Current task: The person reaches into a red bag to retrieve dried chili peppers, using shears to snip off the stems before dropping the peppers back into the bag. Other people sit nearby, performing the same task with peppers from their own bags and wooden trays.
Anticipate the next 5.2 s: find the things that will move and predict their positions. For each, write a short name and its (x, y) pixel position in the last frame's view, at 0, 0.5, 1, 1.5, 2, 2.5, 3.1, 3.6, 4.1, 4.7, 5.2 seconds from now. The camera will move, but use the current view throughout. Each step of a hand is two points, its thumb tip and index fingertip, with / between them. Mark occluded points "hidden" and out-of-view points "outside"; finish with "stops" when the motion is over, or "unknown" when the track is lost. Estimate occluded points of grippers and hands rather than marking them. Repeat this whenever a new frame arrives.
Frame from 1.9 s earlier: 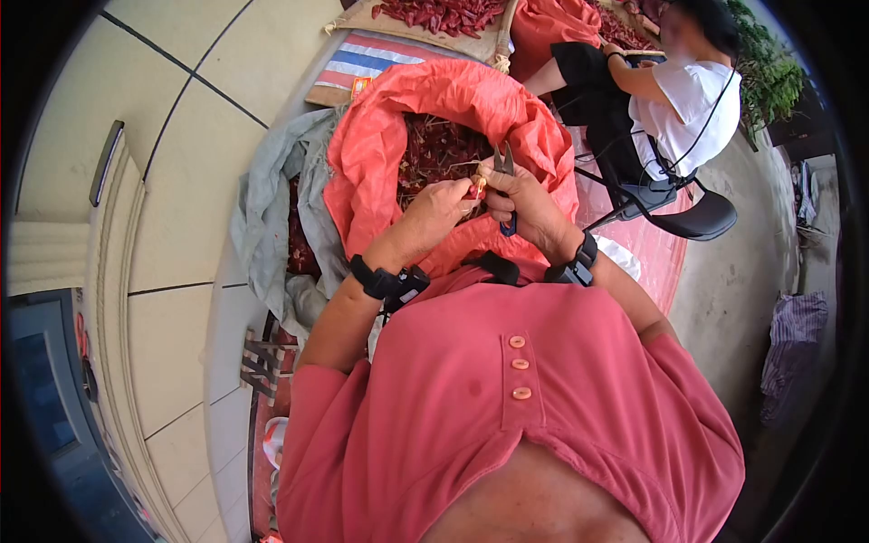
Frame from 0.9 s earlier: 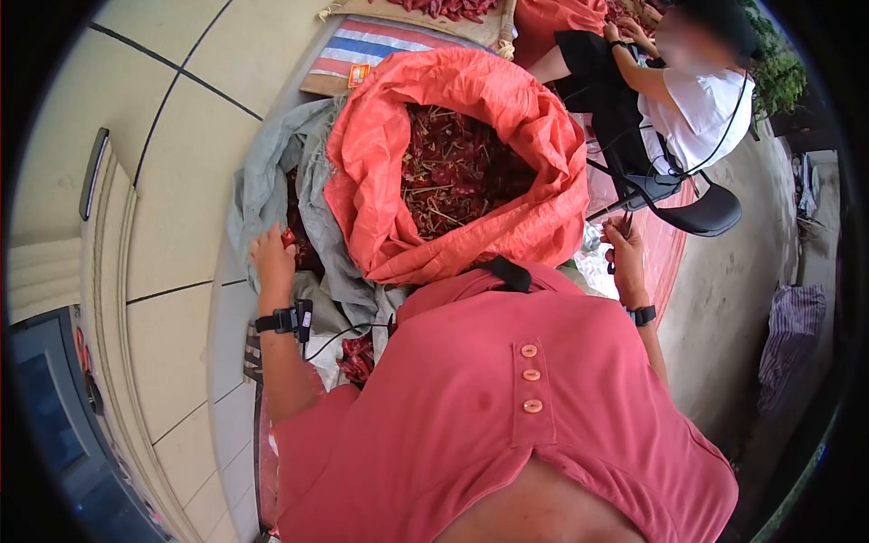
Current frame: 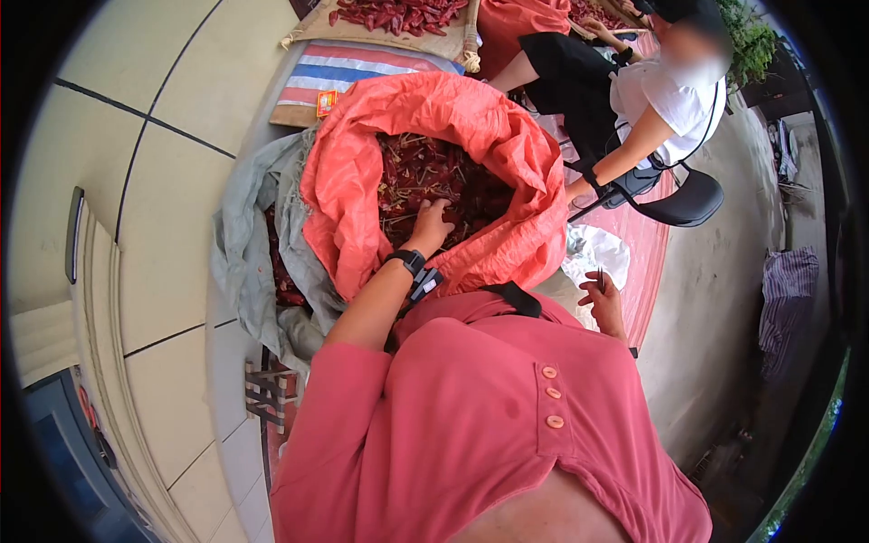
small shears with blue handles: (600, 282) (531, 189) (535, 196) (572, 232) (591, 246) (561, 229) (472, 185) (486, 187) (492, 195) (500, 217) (584, 250)
dried red chili pepper: hidden (422, 182) (304, 235) hidden hidden hidden hidden hidden hidden hidden hidden
dried red chili pepper: hidden hidden hidden hidden hidden (409, 195) (431, 209) (427, 218) (463, 207) (475, 238) hidden
left hand: (451, 225)/(447, 204) (409, 196)/(416, 180) (315, 225)/(308, 221) (393, 213)/(389, 204) (418, 216)/(411, 195) (420, 217)/(416, 210) (443, 202)/(439, 197) (438, 217)/(421, 189) (473, 209)/(471, 200) (479, 254)/(481, 235) (294, 276)/(288, 264)
right hand: (591, 285)/(587, 277) (505, 207)/(499, 191) (514, 206)/(506, 195) (554, 232)/(548, 225) (577, 242)/(571, 237) (544, 229)/(537, 224) (454, 207)/(460, 188) (478, 204)/(472, 197) (470, 199)/(473, 196) (500, 211)/(485, 209) (571, 258)/(572, 252)

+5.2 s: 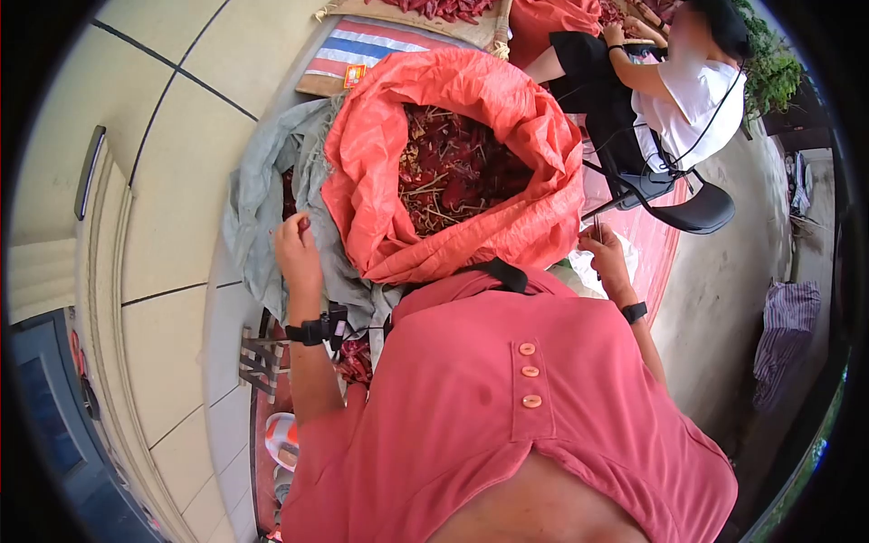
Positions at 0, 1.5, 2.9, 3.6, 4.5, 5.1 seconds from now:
small shears with blue handles: (597, 233) (523, 154) (634, 218) (594, 284) (602, 307) (616, 195)
dried red chili pepper: hidden (481, 163) (323, 208) hidden hidden hidden
left hand: (308, 229)/(305, 216) (499, 172)/(481, 152) (335, 207)/(319, 194) (449, 183)/(449, 162) (463, 191)/(462, 174) (514, 172)/(511, 168)
right hand: (584, 240)/(586, 234) (497, 161)/(502, 155) (619, 214)/(617, 209) (581, 282)/(581, 276) (590, 307)/(589, 301) (598, 204)/(588, 191)

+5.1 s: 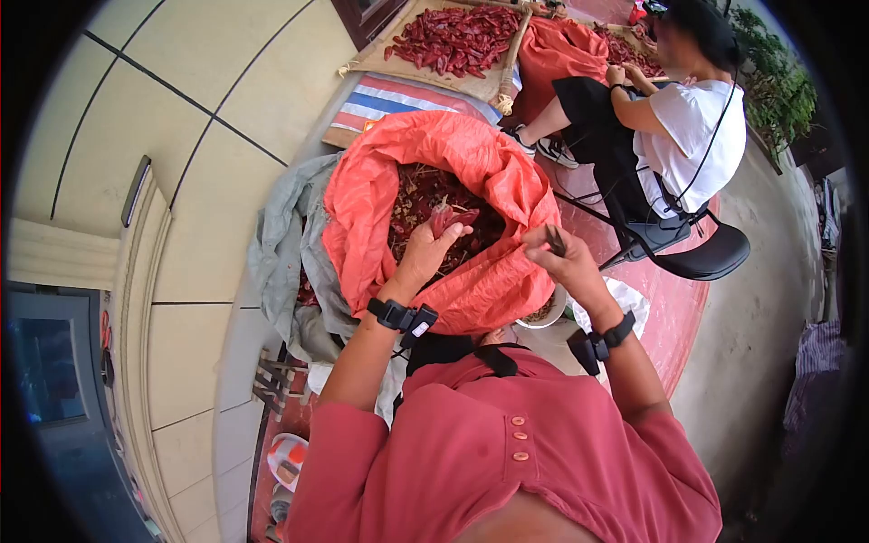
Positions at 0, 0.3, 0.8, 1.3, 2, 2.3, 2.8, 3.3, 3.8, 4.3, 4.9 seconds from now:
small shears with blue handles: (555, 242) (483, 205) (453, 217) (455, 220) (578, 306) (570, 313) (564, 336) (464, 206) (433, 213) (461, 209) (578, 263)
dried red chili pepper: (448, 217) (445, 220) (433, 220) (427, 215) hidden hidden hidden hidden hidden hidden hidden
dried red chili pepper: hidden hidden hidden hidden hidden hidden hidden (425, 214) (420, 214) (440, 230) (284, 257)
left hand: (459, 225)/(463, 220) (453, 225)/(444, 210) (443, 227)/(444, 221) (428, 228)/(425, 225) (285, 245)/(276, 232) (417, 235)/(429, 221) (428, 227)/(434, 219) (420, 213)/(426, 209) (433, 219)/(441, 214) (441, 243)/(436, 232) (290, 258)/(281, 248)
right hand: (532, 252)/(527, 239) (457, 211)/(452, 208) (434, 215)/(436, 215) (443, 195)/(435, 200) (563, 305)/(567, 298) (557, 313)/(558, 305) (552, 332)/(552, 324) (442, 211)/(443, 205) (418, 205)/(417, 203) (446, 203)/(444, 213) (563, 256)/(560, 258)

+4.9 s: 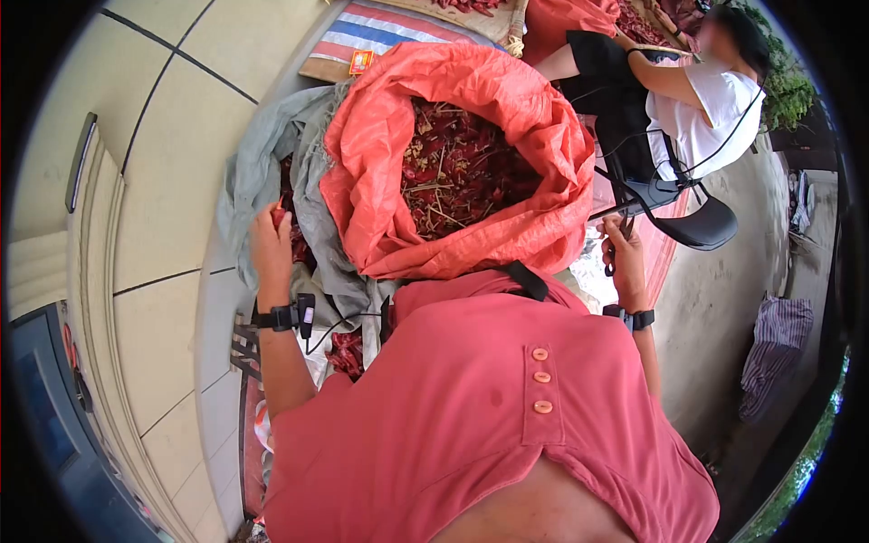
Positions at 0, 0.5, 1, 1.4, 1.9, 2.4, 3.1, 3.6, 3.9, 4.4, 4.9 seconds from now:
small shears with blue handles: (625, 231) (595, 267) (618, 271) (572, 178) (539, 176) (568, 180) (606, 202) (597, 264) (591, 277) (586, 330) (589, 340)
dried red chili pepper: hidden hidden (451, 176) (505, 167) (511, 177) (536, 184) (443, 182) hidden hidden hidden hidden
left hand: (288, 217)/(273, 204) (446, 189)/(451, 177) (463, 182)/(459, 181) (492, 164)/(493, 157) (524, 186)/(522, 169) (543, 195)/(533, 200) (450, 194)/(447, 177) (311, 207)/(306, 190) (462, 190)/(458, 156) (461, 86)/(452, 76) (463, 99)/(451, 87)
right hand: (610, 222)/(605, 223) (582, 268)/(581, 262) (606, 268)/(603, 261) (539, 191)/(537, 166) (518, 179)/(519, 172) (543, 175)/(545, 179) (582, 196)/(579, 190) (586, 267)/(583, 263) (579, 281)/(577, 274) (574, 330)/(573, 323) (573, 342)/(574, 336)

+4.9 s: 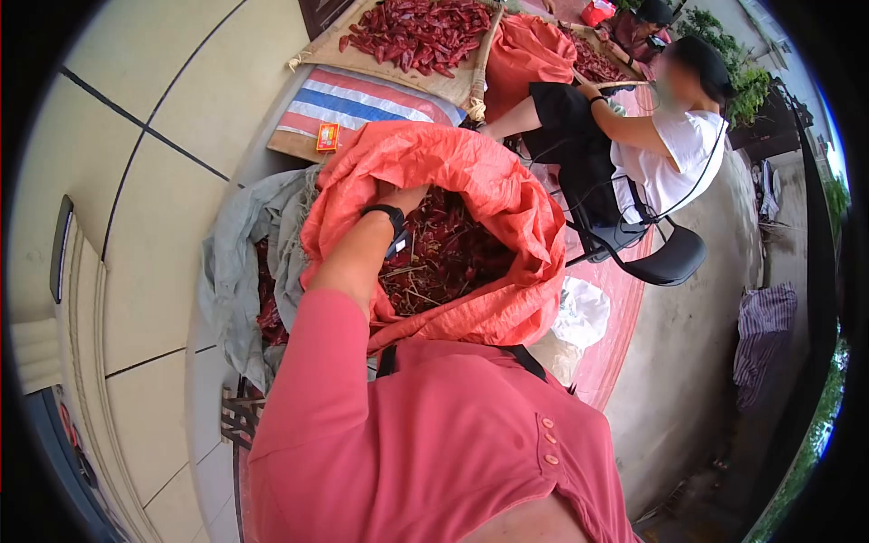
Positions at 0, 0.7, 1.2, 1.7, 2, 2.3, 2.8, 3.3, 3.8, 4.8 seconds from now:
small shears with blue handles: (572, 390) (576, 372) (580, 357) (567, 293) (505, 267) (494, 266) (519, 267) (530, 255) (587, 283) (557, 308)
dried red chili pepper: hidden hidden (422, 242) (434, 240) (453, 251) (448, 253) (469, 261) (492, 268) (468, 269) (492, 278)
left hand: (433, 183)/(420, 170) (435, 223)/(437, 203) (421, 284)/(437, 275) (436, 250)/(432, 217) (445, 243)/(439, 216) (447, 256)/(438, 229) (500, 282)/(488, 244) (500, 284)/(493, 273) (484, 295)/(487, 268) (497, 293)/(497, 280)
right hand: (556, 394)/(556, 388) (561, 380)/(560, 375) (570, 357)/(568, 352) (546, 303)/(543, 290) (479, 283)/(476, 258) (471, 270)/(468, 252) (497, 267)/(502, 260) (502, 258)/(506, 265) (572, 284)/(572, 295) (552, 327)/(559, 302)

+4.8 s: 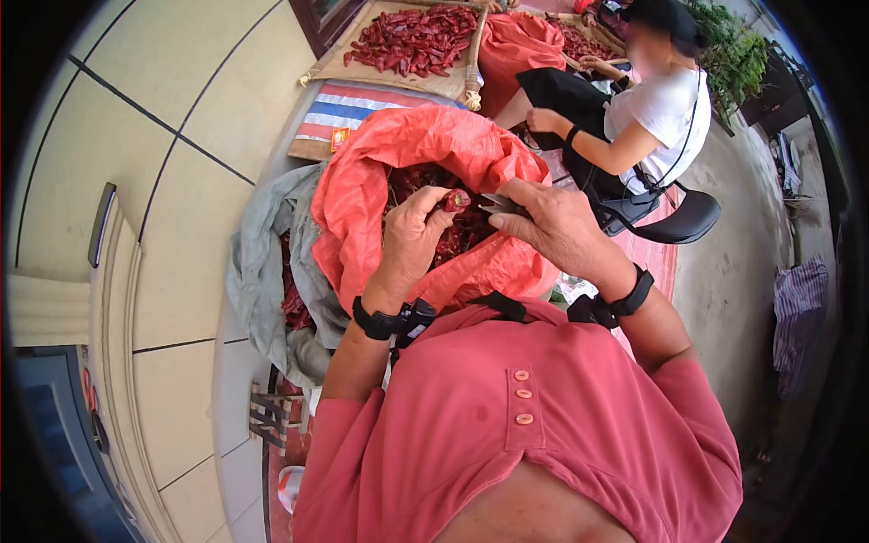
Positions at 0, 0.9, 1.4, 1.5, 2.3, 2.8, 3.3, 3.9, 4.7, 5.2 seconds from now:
small shears with blue handles: (504, 205) (492, 220) (511, 201) (553, 159) (463, 230) (471, 238) (473, 244) (483, 242) (475, 242) (472, 251)
dried red chili pepper: (455, 202) (463, 218) (483, 255) (472, 255) (437, 226) (450, 238) (450, 243) (444, 254) (451, 249) (455, 256)
left hand: (453, 206)/(453, 196) (462, 225)/(463, 212) (480, 258)/(480, 251) (478, 260)/(480, 250) (434, 231)/(439, 228) (447, 237)/(453, 234) (444, 242)/(457, 241) (453, 268)/(451, 247) (454, 256)/(458, 245) (453, 263)/(457, 264)
right hand: (500, 221)/(508, 203) (484, 231)/(492, 221) (509, 182)/(507, 210) (553, 142)/(541, 169) (458, 247)/(469, 231) (462, 252)/(476, 237) (462, 263)/(474, 244) (478, 263)/(481, 231) (474, 260)/(476, 234) (475, 267)/(476, 244)

